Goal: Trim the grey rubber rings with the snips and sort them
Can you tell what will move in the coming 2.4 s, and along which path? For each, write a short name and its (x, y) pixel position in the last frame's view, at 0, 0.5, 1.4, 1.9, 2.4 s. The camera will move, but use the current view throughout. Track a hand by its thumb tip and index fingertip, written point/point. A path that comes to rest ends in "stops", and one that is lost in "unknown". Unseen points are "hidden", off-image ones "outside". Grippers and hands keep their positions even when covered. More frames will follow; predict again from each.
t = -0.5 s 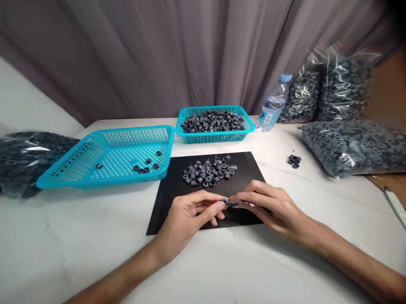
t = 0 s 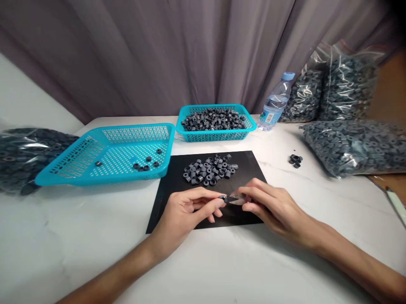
small metal thread snips: (241, 200) (243, 211) (241, 206) (242, 208) (242, 213)
grey rubber ring: (224, 199) (224, 200) (229, 208) (229, 212) (232, 216)
left hand: (224, 203)/(227, 201) (224, 204)/(228, 203) (227, 214)/(234, 207) (228, 216)/(237, 208) (230, 223)/(239, 214)
right hand: (247, 204)/(237, 197) (245, 219)/(231, 193) (248, 214)/(239, 200) stops

